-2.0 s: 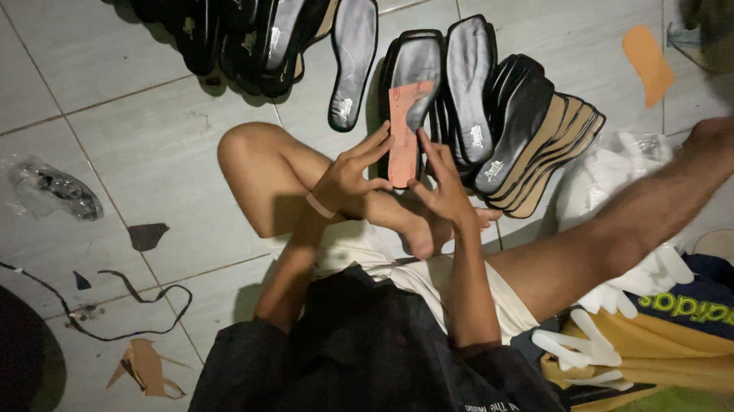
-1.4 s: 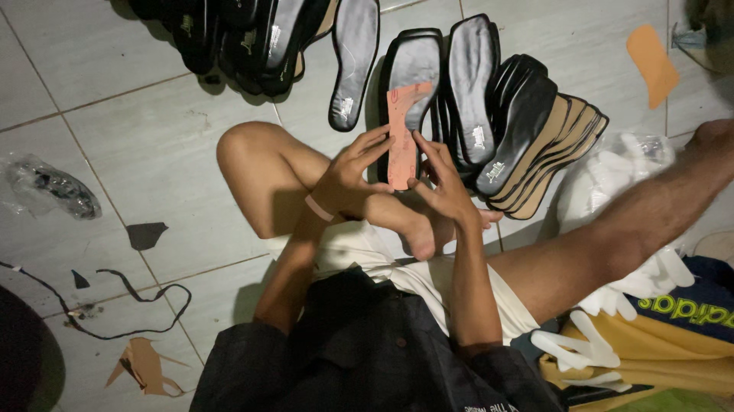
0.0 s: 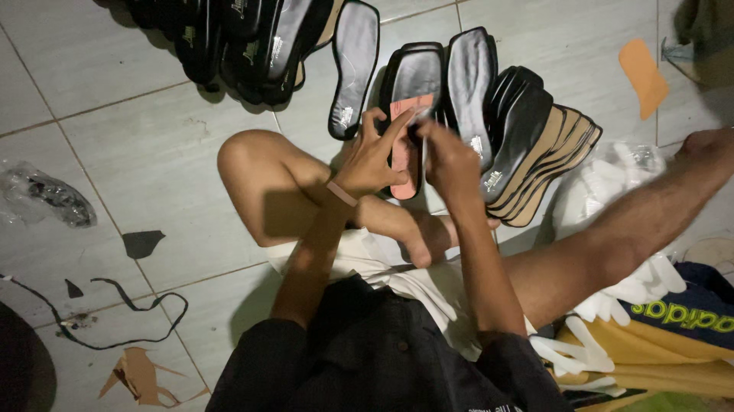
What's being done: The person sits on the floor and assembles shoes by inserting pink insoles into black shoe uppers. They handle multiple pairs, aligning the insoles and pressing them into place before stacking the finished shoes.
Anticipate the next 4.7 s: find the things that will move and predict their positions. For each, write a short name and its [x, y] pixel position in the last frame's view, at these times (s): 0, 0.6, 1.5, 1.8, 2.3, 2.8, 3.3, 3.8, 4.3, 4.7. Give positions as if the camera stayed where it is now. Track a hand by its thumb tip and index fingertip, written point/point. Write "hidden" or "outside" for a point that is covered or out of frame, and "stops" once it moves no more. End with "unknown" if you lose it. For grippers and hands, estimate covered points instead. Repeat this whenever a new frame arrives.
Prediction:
pink paper template: [403, 142] [352, 114] [396, 137] [399, 139] [398, 140] [399, 139] [397, 132] [386, 125] [348, 106] [398, 146]
thin marking pen: [422, 124] [469, 146] hidden hidden hidden [434, 110] [451, 127] [467, 143] [465, 143] [438, 137]
black insole with tan underside: [413, 117] [360, 89] [340, 91] stops
black insole with tan underside: hidden [410, 113] [410, 113] [410, 113] [410, 113] [410, 113] [410, 113] [403, 102] [370, 81] [370, 81]
left hand: [403, 177]/[409, 111] [377, 140]/[354, 108] [387, 198]/[385, 134] [389, 200]/[391, 146] [390, 198]/[396, 150] [385, 197]/[401, 143] [383, 196]/[397, 151] [395, 153]/[384, 135] [361, 137]/[347, 117] [391, 160]/[380, 125]
right hand: [428, 143]/[423, 129] [499, 153]/[484, 147] [400, 193]/[411, 141] [404, 194]/[412, 140] [404, 195]/[410, 143] [453, 121]/[446, 115] [418, 155]/[410, 149] [497, 147]/[483, 142] [499, 146]/[486, 143] [447, 148]/[439, 148]

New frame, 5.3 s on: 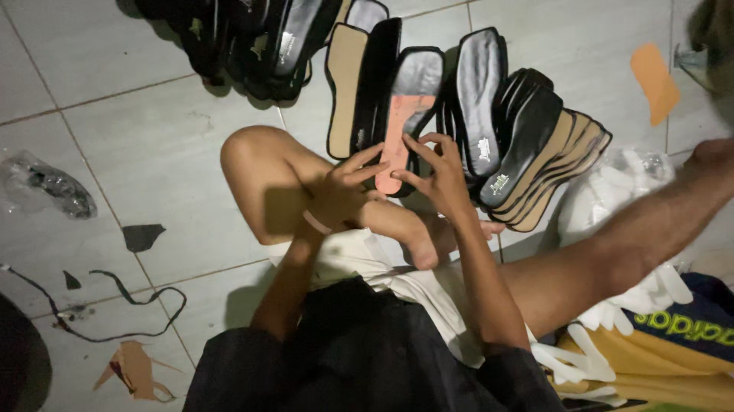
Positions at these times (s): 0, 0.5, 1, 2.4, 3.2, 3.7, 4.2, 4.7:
pink paper template: [397, 140] [396, 140] [398, 140] [390, 121] [398, 124] [400, 135] stops
thin marking pen: hidden hidden [443, 116] [466, 151] hidden hidden hidden hidden
black insole with tan underside: [412, 117] [412, 117] [412, 117] [411, 111] [346, 92] stops
left hand: [387, 198]/[388, 162] [385, 201]/[387, 158] [383, 196]/[392, 165] [403, 156]/[382, 135] [415, 158]/[401, 133] [383, 197]/[383, 147] [383, 196]/[391, 157] [387, 172]/[383, 161]
right hand: [395, 177]/[408, 134] [398, 178]/[404, 137] [462, 126]/[456, 118] [501, 159]/[489, 153] [483, 153]/[471, 158] [402, 180]/[409, 137] [399, 186]/[409, 142] [425, 156]/[431, 137]

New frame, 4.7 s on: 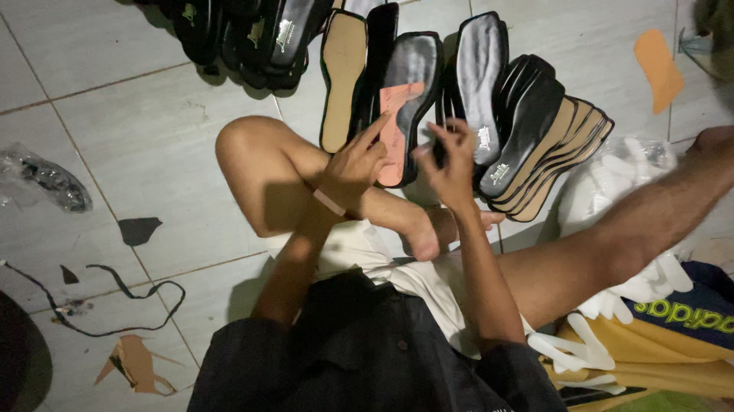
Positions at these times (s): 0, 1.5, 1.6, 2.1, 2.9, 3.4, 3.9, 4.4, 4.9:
pink paper template: [395, 129] [385, 104] [396, 116] [396, 132] [401, 133] [400, 120] [384, 112] [390, 108] [397, 131]
thin marking pen: hidden hidden hidden hidden [437, 103] [450, 122] [463, 141] hidden hidden
black insole with tan underside: hidden [411, 110] [411, 110] [411, 110] [411, 110] [411, 110] [407, 100] [333, 76] [333, 76]
left hand: [386, 162]/[382, 152] [398, 140]/[380, 110] [414, 147]/[394, 117] [379, 188]/[386, 144] [381, 185]/[387, 152] [382, 187]/[389, 154] [392, 148]/[377, 133] [404, 151]/[396, 131] [376, 184]/[387, 144]
right hand: [424, 146]/[431, 127] [486, 142]/[476, 138] [456, 141]/[452, 137] [399, 179]/[405, 133] [457, 121]/[450, 111] [415, 153]/[408, 135] [491, 153]/[480, 146] [481, 148]/[471, 148] [397, 173]/[404, 129]

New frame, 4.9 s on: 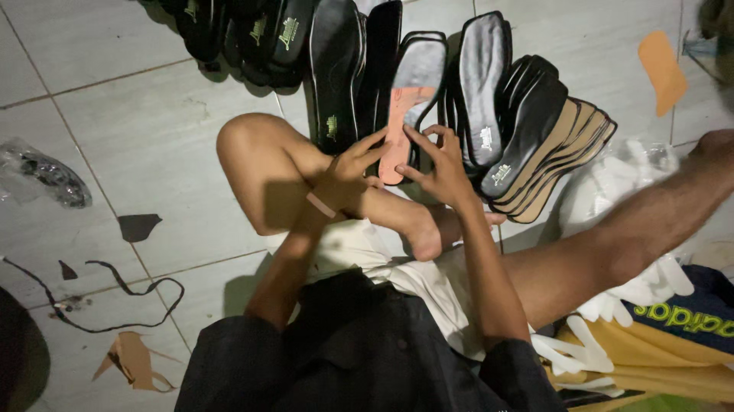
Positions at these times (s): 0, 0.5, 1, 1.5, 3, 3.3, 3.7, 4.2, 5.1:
thin marking pen: hidden hidden [451, 119] [424, 111] hidden hidden hidden hidden [448, 105]
left hand: [377, 184]/[388, 144] [378, 189]/[387, 146] [394, 173]/[397, 135] [397, 170]/[400, 131] [390, 172]/[379, 118] [395, 191]/[391, 133] [391, 187]/[392, 130] [389, 179]/[397, 137] [402, 164]/[412, 97]
right hand: [398, 172]/[406, 128] [395, 175]/[405, 130] [471, 122]/[462, 113] [436, 125]/[429, 111] [409, 164]/[420, 130] [414, 169]/[423, 134] [411, 168]/[422, 135] [409, 161]/[419, 128] [460, 114]/[456, 104]

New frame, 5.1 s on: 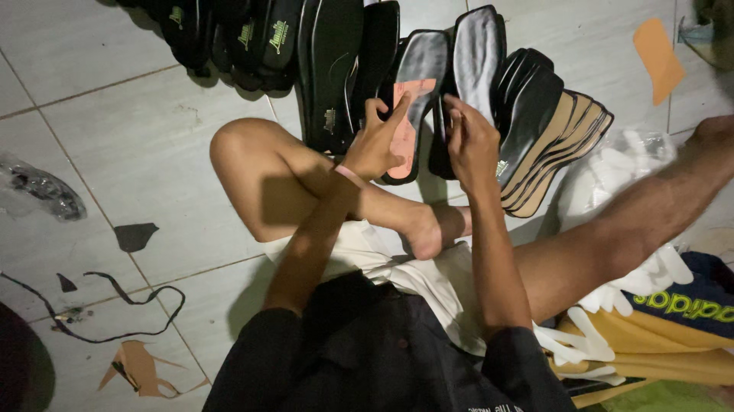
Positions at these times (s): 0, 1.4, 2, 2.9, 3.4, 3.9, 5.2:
pink paper template: [404, 126] [385, 103] [401, 131] stops
left hand: [399, 162]/[406, 94] [391, 141]/[372, 102] [386, 185]/[392, 137] [381, 173]/[395, 139] [383, 176]/[388, 142] [379, 171]/[390, 143] [393, 166]/[413, 94]
right hand: [456, 110]/[451, 100] [487, 131]/[474, 132] [403, 179]/[413, 131] [402, 174]/[413, 123] [404, 175]/[410, 126] [402, 176]/[410, 124] [446, 116]/[442, 104]

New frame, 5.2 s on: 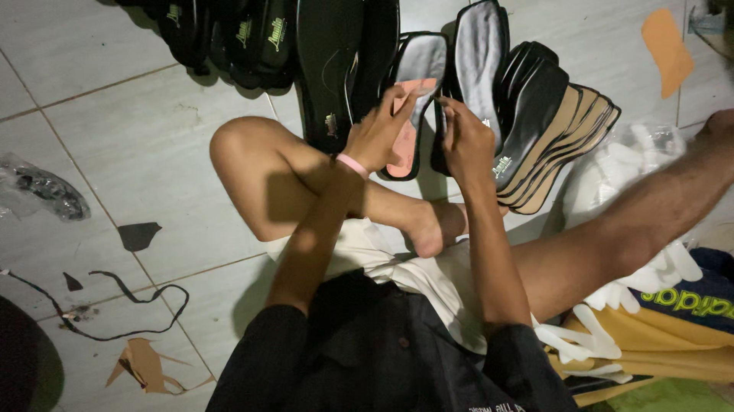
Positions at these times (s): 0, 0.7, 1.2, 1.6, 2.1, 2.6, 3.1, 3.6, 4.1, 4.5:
pink paper template: [405, 126] [398, 112] [405, 110] [325, 79] [400, 126] [399, 126] [399, 126] [403, 129] [401, 129] [404, 115]
thin marking pen: [437, 101] [459, 126] [455, 131] [459, 128] hidden hidden hidden [439, 106] [419, 105] [457, 125]
black insole with tan underside: [414, 103] [413, 102] [422, 97] [340, 63] [347, 78] stops
left hand: [395, 163]/[415, 90] [411, 134]/[395, 106] [420, 139]/[403, 109] [353, 124]/[336, 98] [394, 172]/[388, 118] [380, 178]/[389, 137] [389, 168]/[389, 145] [391, 154]/[415, 95] [392, 152]/[415, 94] [417, 147]/[408, 99]
right hand: [448, 112]/[444, 100] [484, 132]/[474, 127] [478, 134]/[465, 128] [484, 130]/[470, 126] [422, 152]/[427, 127] [401, 175]/[407, 125] [405, 168]/[411, 125] [453, 117]/[446, 105] [427, 129]/[419, 112] [480, 134]/[470, 128]

